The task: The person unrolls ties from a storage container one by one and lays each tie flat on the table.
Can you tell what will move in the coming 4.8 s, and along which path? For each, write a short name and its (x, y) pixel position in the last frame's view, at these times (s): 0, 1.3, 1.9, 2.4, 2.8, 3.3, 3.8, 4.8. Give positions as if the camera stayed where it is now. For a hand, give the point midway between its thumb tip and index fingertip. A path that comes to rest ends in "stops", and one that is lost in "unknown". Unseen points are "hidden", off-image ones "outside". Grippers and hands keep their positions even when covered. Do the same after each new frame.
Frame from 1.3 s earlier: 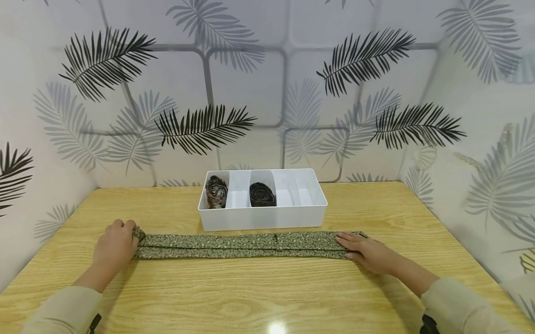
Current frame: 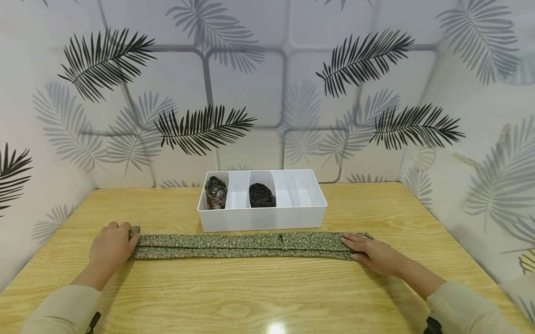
left hand: (146, 229) (128, 231) (120, 242) (114, 245) (116, 231) (117, 232) (121, 234) (155, 201)
right hand: (341, 241) (344, 241) (348, 241) (352, 241) (358, 237) (361, 233) (359, 232) (342, 209)

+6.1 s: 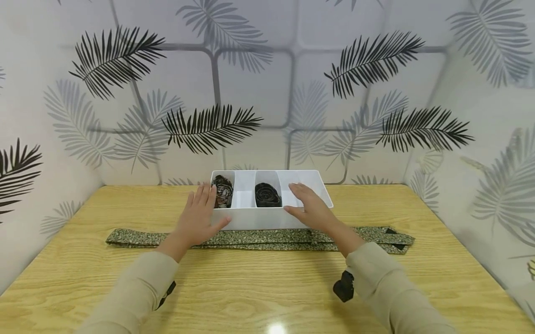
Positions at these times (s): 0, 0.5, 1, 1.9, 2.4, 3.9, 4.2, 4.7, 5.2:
dark tie with red paisley pattern: (267, 196) (267, 196) (267, 196) (262, 196) (261, 194) (261, 186) (263, 179) (272, 199) (281, 232)
left hand: (227, 198) (238, 196) unknown
right hand: (287, 194) (272, 192) (267, 190) (269, 193) (265, 193) (265, 183) (265, 176) (274, 190) (278, 220)

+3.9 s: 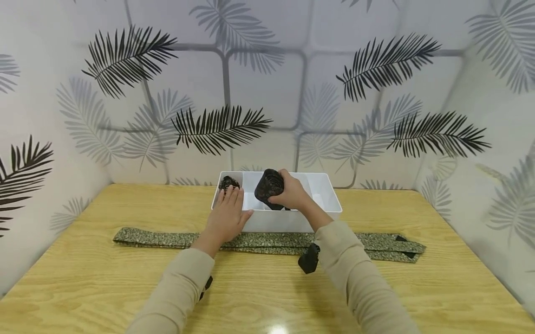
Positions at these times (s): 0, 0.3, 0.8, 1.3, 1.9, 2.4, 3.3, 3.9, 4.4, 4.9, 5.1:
dark tie with red paisley pattern: (269, 188) (271, 181) (281, 202) (289, 236) (295, 265) (294, 267) (295, 272) (286, 271) (280, 272) stops
right hand: (273, 185) (274, 178) (283, 193) (286, 223) (289, 253) (294, 243) (300, 257) (293, 265) stops

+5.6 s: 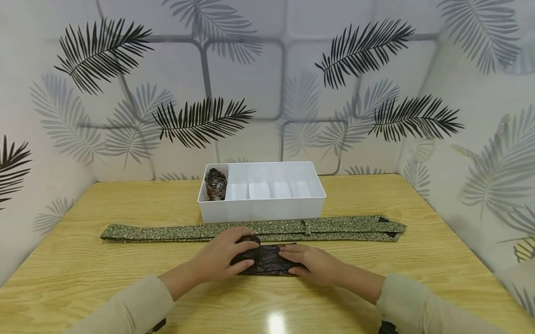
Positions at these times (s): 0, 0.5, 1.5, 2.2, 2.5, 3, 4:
left hand: (258, 246) (256, 252) (244, 255) (239, 253) (237, 253) (235, 252) (229, 253)

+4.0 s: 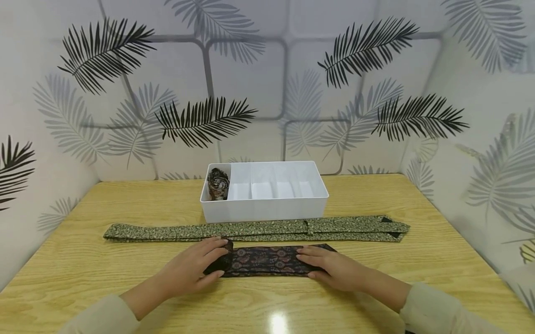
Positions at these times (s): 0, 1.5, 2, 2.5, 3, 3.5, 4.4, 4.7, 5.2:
dark tie with red paisley pattern: (271, 261) (278, 260) (282, 260) (281, 259) (280, 259) (278, 259) (275, 261) stops
left hand: (231, 253) (229, 254) (228, 253) (231, 247) (219, 243) (216, 247) (201, 243) (203, 245) (198, 244)

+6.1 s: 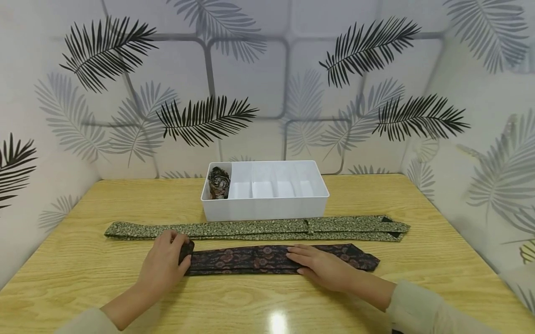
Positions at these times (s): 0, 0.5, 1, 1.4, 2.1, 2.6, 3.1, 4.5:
left hand: (198, 243) (194, 242) (193, 244) (192, 245) (182, 243) (179, 243) (171, 245) (157, 245)

